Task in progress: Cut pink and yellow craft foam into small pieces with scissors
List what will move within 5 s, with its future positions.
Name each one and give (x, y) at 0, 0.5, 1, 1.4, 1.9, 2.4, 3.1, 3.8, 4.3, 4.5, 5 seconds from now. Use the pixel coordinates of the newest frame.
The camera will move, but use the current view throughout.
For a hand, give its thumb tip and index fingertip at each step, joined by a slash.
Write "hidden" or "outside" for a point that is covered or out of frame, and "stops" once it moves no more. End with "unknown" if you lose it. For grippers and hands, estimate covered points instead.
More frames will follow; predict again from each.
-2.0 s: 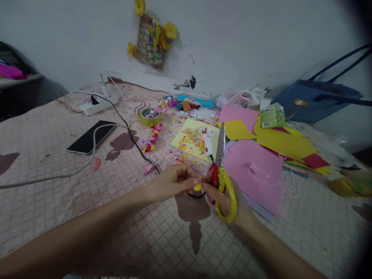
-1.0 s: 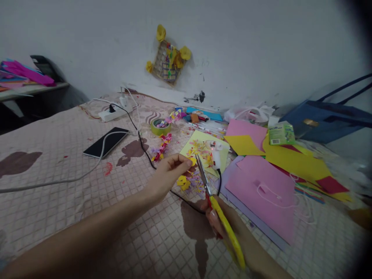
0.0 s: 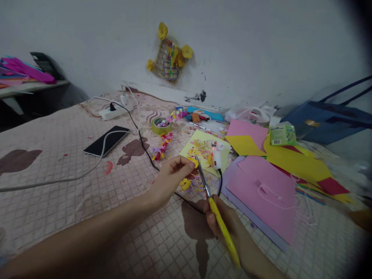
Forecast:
scissors with yellow and red handles: (210, 199) (211, 199) (211, 200) (211, 200) (212, 200) (213, 200) (226, 186) (229, 187) (217, 196) (214, 198) (213, 199)
small yellow foam piece: (194, 163) (195, 163) (195, 163) (195, 163) (194, 162) (194, 162) (203, 199) (208, 197) (194, 161) stops
left hand: (197, 164)/(195, 169) (198, 165)/(195, 170) (198, 165)/(195, 170) (197, 165)/(195, 170) (196, 163)/(194, 168) (194, 161)/(193, 166) (207, 198)/(201, 202) (214, 199)/(205, 201) (196, 163)/(192, 166) stops
right hand: (202, 210)/(212, 217) (202, 211)/(210, 217) (202, 212)/(210, 217) (202, 212)/(211, 218) (204, 212)/(210, 219) (205, 214)/(212, 220) (210, 202)/(215, 201) (212, 198)/(217, 200) (212, 206)/(212, 212) (209, 209)/(212, 217) (206, 212)/(212, 218)

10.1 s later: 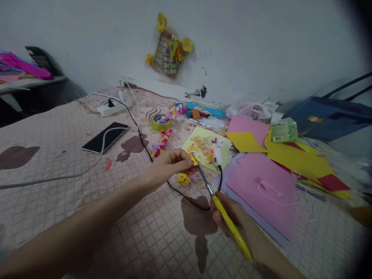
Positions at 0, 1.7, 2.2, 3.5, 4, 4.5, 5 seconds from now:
scissors with yellow and red handles: (214, 197) (218, 199) (219, 201) (219, 201) (219, 202) (226, 181) (231, 178)
small yellow foam piece: (194, 161) (189, 162) (188, 166) (188, 169) (188, 169) (201, 175) (208, 185)
left hand: (196, 163)/(192, 166) (192, 163)/(187, 164) (191, 166)/(185, 168) (190, 168)/(185, 169) (190, 168)/(185, 169) (203, 176)/(197, 178) (208, 186)/(205, 190)
right hand: (206, 209)/(213, 213) (211, 201)/(216, 214) (216, 215)/(219, 219) (215, 217)/(229, 225) (217, 216)/(230, 225) (208, 197)/(214, 198) (211, 190)/(216, 187)

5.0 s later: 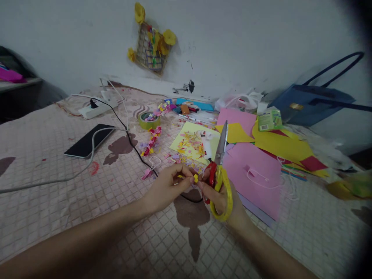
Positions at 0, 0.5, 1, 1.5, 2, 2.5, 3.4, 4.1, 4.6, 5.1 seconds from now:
scissors with yellow and red handles: (218, 169) (214, 169) (206, 181) (200, 187) stops
small yellow foam piece: (196, 178) (194, 183) (185, 160) (178, 152) (177, 153) (178, 153) (178, 155) (178, 154) (178, 156) (178, 158)
left hand: (196, 179)/(193, 184) (196, 186)/(192, 186) (186, 161)/(183, 164) (179, 155)/(177, 157) (179, 155)/(176, 157) (179, 155)/(176, 158) stops
right hand: (199, 182)/(205, 179) (198, 184)/(202, 183) (200, 188)/(206, 198) (194, 199)/(198, 203) (192, 200)/(198, 204) (193, 199)/(198, 203) (193, 199)/(197, 202) (192, 197)/(200, 204) (198, 198)/(203, 207) unknown

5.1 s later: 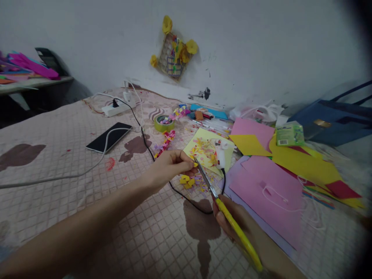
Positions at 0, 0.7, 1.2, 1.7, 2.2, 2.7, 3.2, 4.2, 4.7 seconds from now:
scissors with yellow and red handles: (217, 200) (217, 200) (217, 200) (221, 193) (222, 190) (223, 189) (225, 186) (236, 183) (221, 192)
small yellow foam piece: hidden hidden hidden hidden hidden hidden (195, 180) (210, 193) (203, 171)
left hand: (197, 165)/(192, 167) (197, 166)/(193, 167) (197, 165)/(192, 167) (180, 166)/(177, 171) (178, 165)/(179, 168) (180, 180)/(180, 182) (195, 181)/(192, 180) (212, 195)/(204, 198) (203, 172)/(198, 176)

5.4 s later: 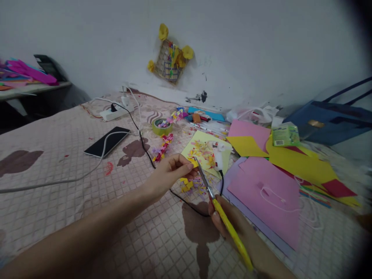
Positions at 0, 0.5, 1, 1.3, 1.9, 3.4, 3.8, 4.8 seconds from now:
scissors with yellow and red handles: (214, 201) (214, 200) (230, 186) (229, 186) (228, 185) (234, 183) (232, 186) (222, 185)
small yellow foam piece: (194, 163) (194, 163) (206, 193) (207, 199) (207, 200) (204, 174) (203, 173) (204, 154)
left hand: (195, 166)/(191, 169) (195, 165)/(191, 168) (207, 192)/(204, 197) (208, 193)/(205, 204) (209, 203)/(205, 205) (206, 174)/(198, 176) (205, 172)/(198, 176) (205, 154)/(200, 159)
right hand: (209, 211)/(213, 219) (206, 212)/(215, 220) (211, 200)/(217, 199) (211, 201)/(217, 199) (211, 201)/(215, 198) (234, 189)/(220, 196) (233, 194)/(219, 200) (216, 193)/(217, 200)

